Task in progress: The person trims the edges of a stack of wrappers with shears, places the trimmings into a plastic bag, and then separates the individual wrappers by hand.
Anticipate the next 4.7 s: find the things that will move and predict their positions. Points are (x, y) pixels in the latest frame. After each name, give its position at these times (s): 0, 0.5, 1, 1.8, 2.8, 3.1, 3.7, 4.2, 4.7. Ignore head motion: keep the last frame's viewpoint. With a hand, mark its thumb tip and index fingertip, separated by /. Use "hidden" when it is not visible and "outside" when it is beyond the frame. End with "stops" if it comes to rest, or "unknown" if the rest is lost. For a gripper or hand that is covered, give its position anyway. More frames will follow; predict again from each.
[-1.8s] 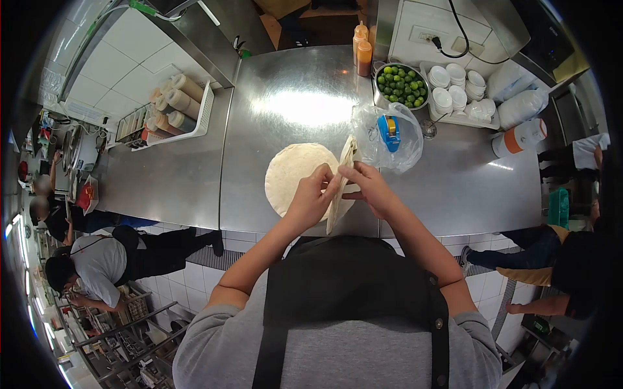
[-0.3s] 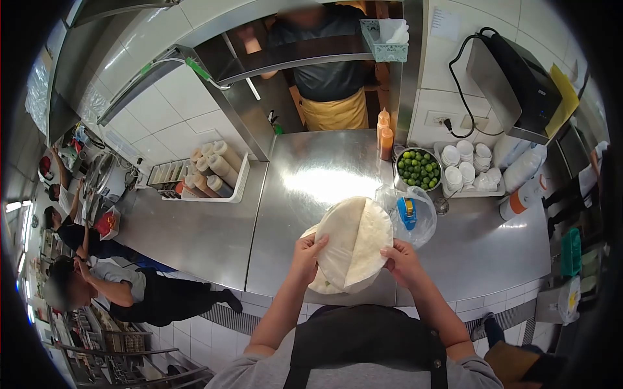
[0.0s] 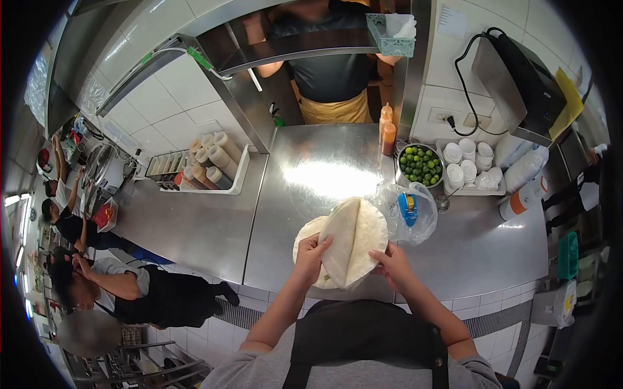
round pale wrapper: (338, 243) (337, 246) (333, 232) (340, 244) (322, 243) stops
bunch of stuck-together round wrappers: (368, 241) (369, 243) (385, 235) (423, 245) (358, 243) (368, 254) (365, 249) (367, 246) (364, 229)
left hand: (331, 237)/(337, 235) (329, 236)/(336, 235) (309, 220)/(318, 218) (304, 233)/(312, 232) (357, 235)/(359, 239) (352, 233)/(361, 237) (357, 231)/(362, 235) (355, 232)/(361, 236) (358, 220)/(355, 229)
right hand: (371, 251)/(366, 246) (364, 259)/(361, 252) (399, 246)/(391, 239) (452, 245)/(446, 235) (358, 259)/(367, 254) (354, 255)/(372, 254) (356, 248)/(371, 250) (363, 234)/(371, 242) (363, 227)/(370, 236)

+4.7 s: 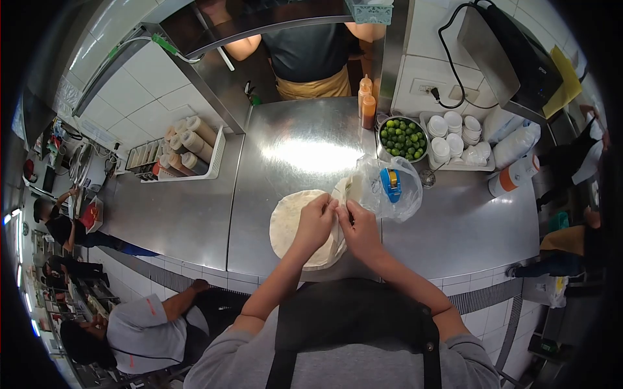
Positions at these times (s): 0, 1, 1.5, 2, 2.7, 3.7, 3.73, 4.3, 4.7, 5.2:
bunch of stuck-together round wrappers: (342, 209) (339, 215) (344, 215) (348, 224) (349, 230) (361, 226) (362, 226) (384, 225) (383, 218) (378, 230)
left hand: (334, 200)/(332, 210) (327, 183)/(338, 194) (335, 199)/(346, 212) (337, 200)/(347, 212) (336, 201)/(346, 212) (337, 180)/(348, 185) (339, 182)/(348, 186) (366, 198)/(364, 198) (343, 189)/(343, 190) (365, 205)/(363, 200)
right hand: (340, 207)/(348, 217) (346, 213)/(338, 209) (349, 212)/(353, 204) (352, 208)/(355, 205) (353, 209)/(350, 207) (370, 212)/(367, 207) (373, 212)/(370, 208) (377, 208)/(383, 201) (392, 196)/(388, 190) (376, 216)/(377, 206)

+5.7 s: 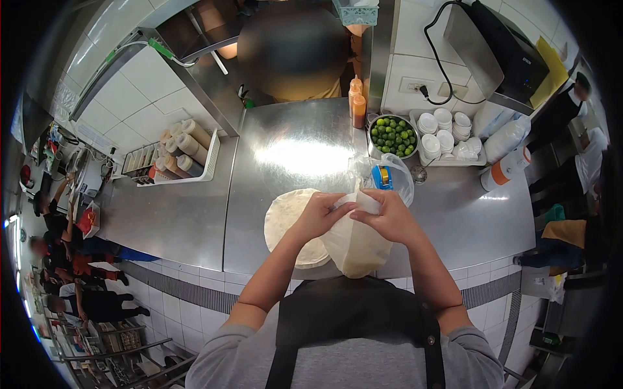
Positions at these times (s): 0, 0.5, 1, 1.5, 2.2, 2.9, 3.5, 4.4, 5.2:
thin translucent wrapper: (338, 231) (343, 213) (340, 228) (335, 214) (335, 205) (340, 205) (340, 205) (342, 197) (351, 222)
bunch of stuck-together round wrappers: (365, 239) (368, 229) (366, 239) (361, 225) (365, 221) (370, 211) (364, 220) (369, 201) (376, 228)
left hand: (354, 205)/(354, 203) (356, 205)/(348, 195) (348, 213)/(337, 211) (335, 197)/(328, 195) (337, 187)/(332, 192) (334, 181)/(337, 171) (339, 190)/(341, 180) (338, 180)/(332, 182) (361, 201)/(360, 203)
right hand: (354, 217)/(357, 206) (361, 210)/(365, 205) (359, 215)/(362, 211) (357, 204)/(353, 195) (355, 206)/(356, 199) (367, 201)/(369, 192) (365, 192)/(367, 186) (369, 196)/(366, 185) (373, 207)/(373, 202)

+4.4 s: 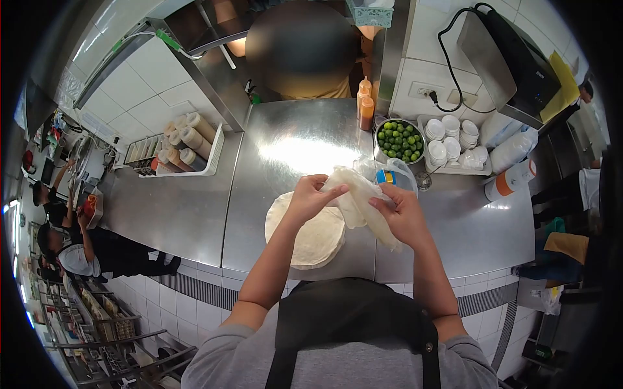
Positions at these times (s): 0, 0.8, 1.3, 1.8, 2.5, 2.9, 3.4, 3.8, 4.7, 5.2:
thin translucent wrapper: (347, 201) (354, 227) (359, 223) (349, 210) (354, 231) (342, 208) (349, 212) (350, 217) (339, 198) (347, 218)
bunch of stuck-together round wrappers: (374, 207) (379, 235) (378, 230) (383, 209) (380, 234) (378, 211) (383, 209) (370, 226) (366, 209) (374, 225)
left hand: (343, 183)/(337, 185) (365, 206)/(364, 208) (372, 216)/(352, 205) (350, 198)/(327, 205) (360, 204)/(355, 205) (345, 193)/(344, 200) (342, 190)/(342, 195) (357, 206)/(346, 205) (330, 175)/(326, 175) (361, 198)/(362, 200)
right hand: (373, 202)/(371, 191) (378, 213)/(377, 209) (374, 215)/(372, 208) (393, 200)/(392, 197) (378, 219)/(378, 215) (394, 201)/(394, 198) (395, 204)/(394, 197) (371, 211)/(377, 204) (377, 212)/(374, 205) (384, 206)/(383, 207)

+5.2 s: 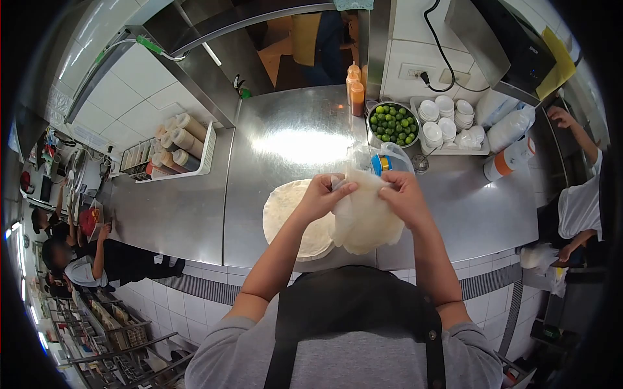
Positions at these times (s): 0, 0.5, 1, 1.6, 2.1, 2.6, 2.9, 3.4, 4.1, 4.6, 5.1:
thin translucent wrapper: (342, 207) (323, 187) (250, 189) (327, 199) (445, 212) (426, 232) (439, 217) (437, 219) (426, 224) stops
bunch of stuck-together round wrappers: (369, 213) (389, 179) (340, 197) (304, 218) (304, 218) (304, 218) (304, 218) (304, 218) (297, 221) (296, 222) (317, 218)
left hand: (354, 186)/(356, 188) (301, 168)/(305, 179) (239, 164)/(240, 166) (325, 154)/(325, 156) (409, 223)/(415, 221) (391, 251)/(400, 243) (432, 226)/(430, 215) (410, 230)/(423, 227) (266, 231)/(261, 224) (280, 222)/(275, 222) (324, 210)/(318, 206)
right hand: (379, 193)/(378, 194) (420, 170)/(420, 170) (362, 186)/(362, 181) (371, 190)/(351, 165) (457, 238)/(457, 230) (430, 262)/(429, 260) (455, 217)/(453, 214) (437, 257)/(436, 249) (319, 233)/(312, 215) (305, 228)/(302, 216) (331, 201)/(327, 207)

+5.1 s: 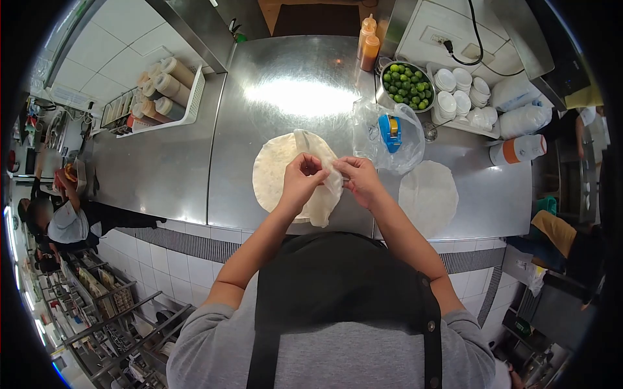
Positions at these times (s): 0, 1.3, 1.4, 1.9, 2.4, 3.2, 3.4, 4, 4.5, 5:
bunch of stuck-together round wrappers: (320, 180) (334, 170) (329, 160) (356, 131) (330, 167) (361, 189) (374, 167) (410, 187) (458, 126) (334, 177)
round pale wrapper: hidden hidden hidden hidden hidden (323, 192) (319, 165) (303, 174) (301, 171) (288, 167)
left hand: (327, 171)/(321, 165) (301, 151)/(312, 152) (291, 147)/(302, 145) (260, 152)/(282, 160) (326, 167)/(329, 159) (331, 159)/(334, 155) (306, 137)/(307, 133) (273, 155)/(272, 161) (279, 151)/(266, 141) (312, 168)/(316, 169)
right hand: (336, 161)/(331, 167) (350, 153)/(347, 150) (357, 146)/(353, 144) (366, 134)/(365, 125) (341, 211)/(352, 210) (355, 168)/(360, 165) (387, 161)/(385, 160) (435, 175)/(433, 179) (419, 137)/(421, 134) (325, 192)/(337, 187)

